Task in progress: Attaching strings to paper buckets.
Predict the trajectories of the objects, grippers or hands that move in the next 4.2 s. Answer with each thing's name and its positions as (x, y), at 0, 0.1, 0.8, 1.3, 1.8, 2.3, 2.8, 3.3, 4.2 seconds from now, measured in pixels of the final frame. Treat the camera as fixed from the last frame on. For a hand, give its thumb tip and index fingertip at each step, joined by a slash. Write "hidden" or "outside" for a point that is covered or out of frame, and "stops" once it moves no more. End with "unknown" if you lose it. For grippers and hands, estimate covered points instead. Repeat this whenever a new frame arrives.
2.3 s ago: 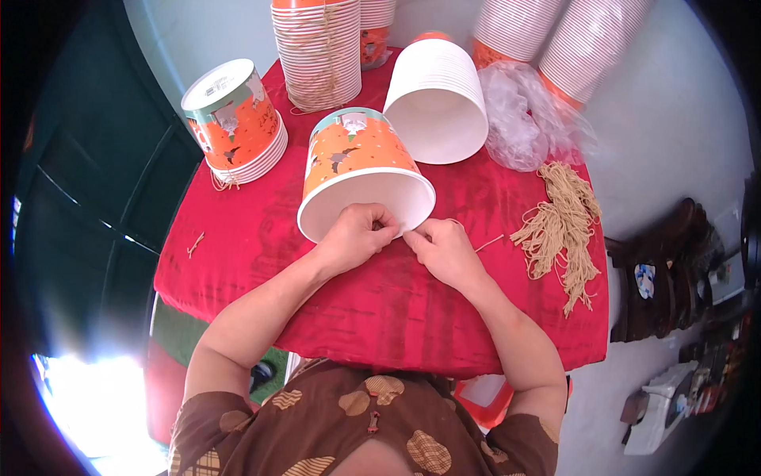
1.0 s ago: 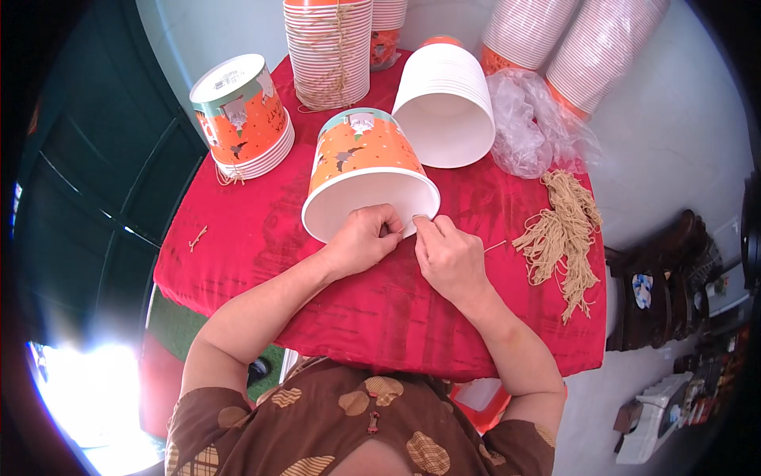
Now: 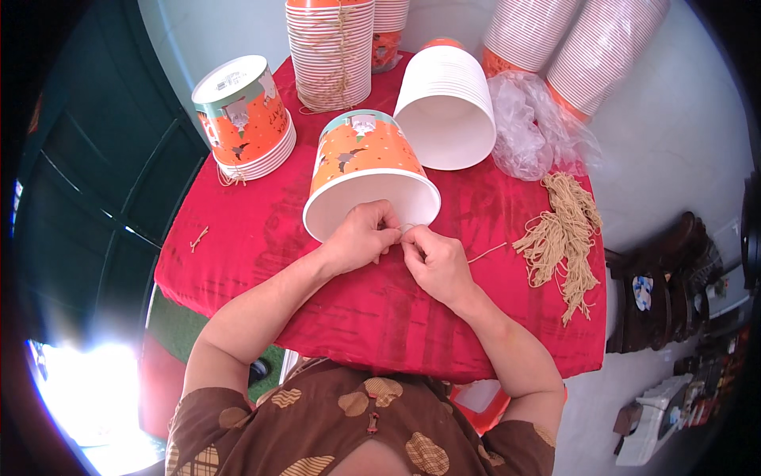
single tan twine string: (472, 259) (472, 259) (413, 301) (419, 299) (419, 299) (422, 299) (421, 298) (422, 299) (413, 300)
left hand: (398, 233)/(392, 234) (397, 234)/(392, 235) (394, 242)/(393, 236) (394, 242)/(401, 235) (393, 237)/(395, 228) (397, 234)/(394, 229) (396, 237)/(391, 232) (387, 230)/(386, 228) (383, 219)/(380, 220)
right hand: (407, 247)/(410, 243) (406, 248)/(409, 245) (418, 240)/(418, 228) (415, 227)/(415, 222) (415, 229)/(411, 221) (416, 230)/(410, 218) (408, 241)/(411, 235) (408, 249)/(412, 244) (411, 257)/(413, 253)

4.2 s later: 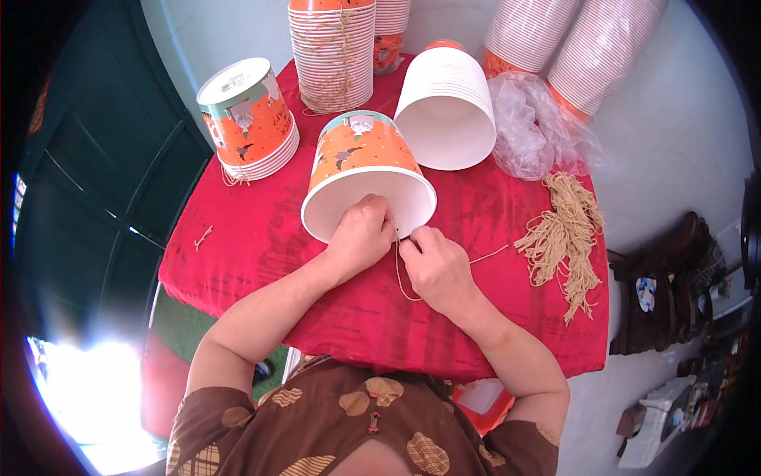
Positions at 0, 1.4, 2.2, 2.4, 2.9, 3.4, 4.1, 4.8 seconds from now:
single tan twine string: (415, 299) (424, 295) (421, 295) (438, 231) (486, 257) (475, 261) stops
left hand: (386, 219)/(382, 220) (401, 232)/(392, 240) (397, 230)/(389, 244) (397, 230)/(390, 243) (397, 228)/(391, 242) (397, 229)/(391, 242) (403, 224)/(400, 237) (397, 231)/(400, 223)
right hand: (414, 256)/(415, 252) (412, 246)/(412, 243) (425, 240)/(431, 236) (450, 230)/(451, 212) (427, 241)/(428, 237) (408, 248)/(414, 246) (414, 240)/(416, 237) (413, 238)/(418, 238)

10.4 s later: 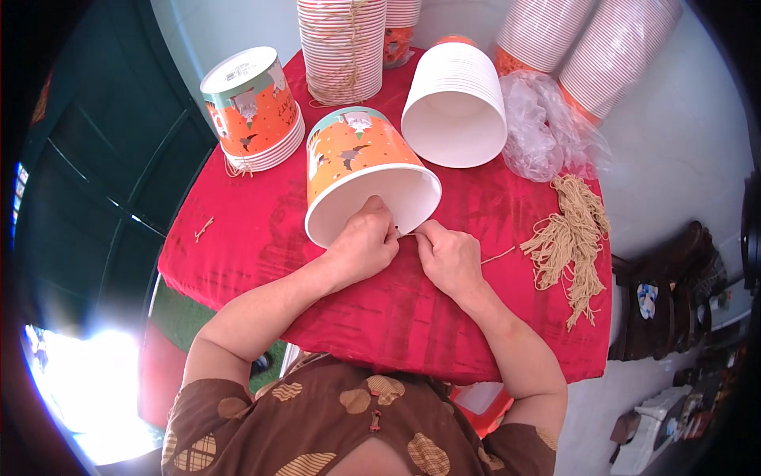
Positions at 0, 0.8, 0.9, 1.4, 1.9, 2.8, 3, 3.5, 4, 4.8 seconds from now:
single tan twine string: (485, 262) (486, 261) (486, 260) (431, 232) (470, 232) (490, 261) (491, 261) (468, 232) (469, 233) (464, 238)
left hand: (387, 236)/(385, 238) (393, 242)/(389, 233) (395, 244)/(390, 232) (395, 244)/(389, 232) (395, 247)/(390, 233) (400, 246)/(396, 240) (397, 243)/(395, 239) (394, 242)/(391, 239) stops
right hand: (419, 233)/(422, 235) (421, 234)/(423, 236) (423, 233)/(424, 235) (446, 220)/(450, 201) (413, 229)/(413, 232) (419, 235)/(417, 239) (420, 243)/(418, 243) (421, 256)/(417, 253) (419, 254)/(414, 254) (418, 262)/(414, 260)

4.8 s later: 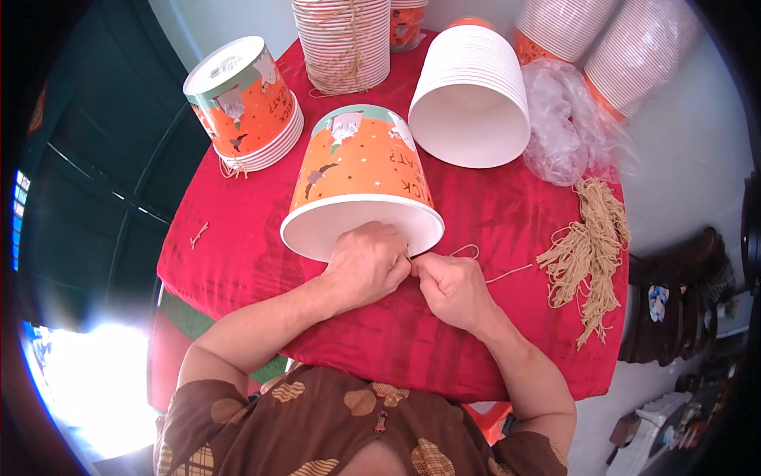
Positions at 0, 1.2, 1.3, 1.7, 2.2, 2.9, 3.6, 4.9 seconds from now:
orange printed paper bucket: (361, 184) (438, 146) (426, 149) (448, 182) (467, 237) (404, 165) (421, 162) (422, 149)
single tan twine string: (476, 249) (458, 275) (447, 242) hidden hidden (509, 280) (458, 283) (495, 228)
left hand: (398, 257)/(389, 259) (411, 238)/(405, 236) (401, 218)/(402, 220) (406, 243)/(408, 226) (420, 271)/(416, 248) (397, 226)/(397, 251) (399, 225)/(402, 247) (359, 191)/(361, 207)
right hand: (425, 274)/(420, 271) (464, 224)/(454, 245) (460, 226)/(452, 246) (444, 242)/(443, 230) (442, 254)/(445, 228) (436, 245)/(428, 249) (472, 225)/(462, 243) (492, 227)/(521, 201)

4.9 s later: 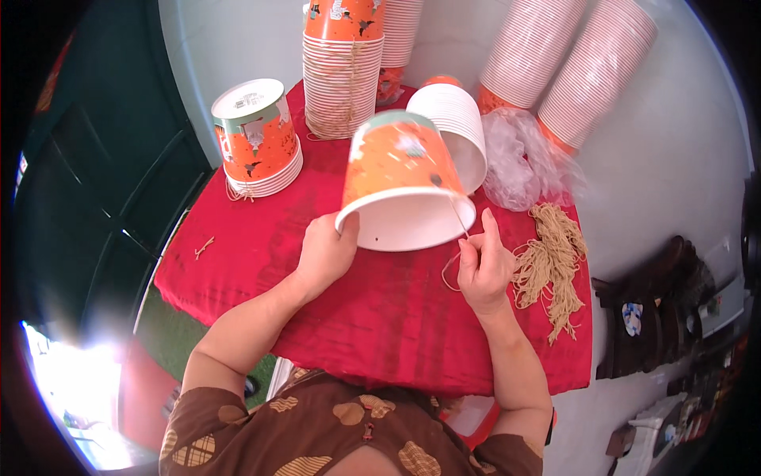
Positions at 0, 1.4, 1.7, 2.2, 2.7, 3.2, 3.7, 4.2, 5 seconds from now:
orange printed paper bucket: (403, 182) (356, 155) (355, 152) (365, 154) (389, 140) (404, 167) (386, 162) (394, 165) (394, 172)
single tan twine string: (463, 236) (356, 209) (353, 202) (356, 215) (446, 213) (446, 238) (377, 219) (380, 219) (400, 238)
left hand: (353, 214)/(353, 230) (341, 193)/(348, 205) (339, 192)/(344, 200) (345, 195)/(350, 199) (370, 184)/(377, 196) (394, 211)/(401, 221) (382, 204)/(387, 210) (389, 209)/(397, 217) (397, 213)/(429, 239)
right hand: (460, 237)/(480, 212) (392, 272)/(393, 268) (395, 272)/(395, 268) (397, 270)/(396, 267) (470, 229)/(457, 222) (493, 229)/(489, 218) (452, 241)/(449, 221) (466, 239)/(460, 229) (463, 252)/(460, 247)

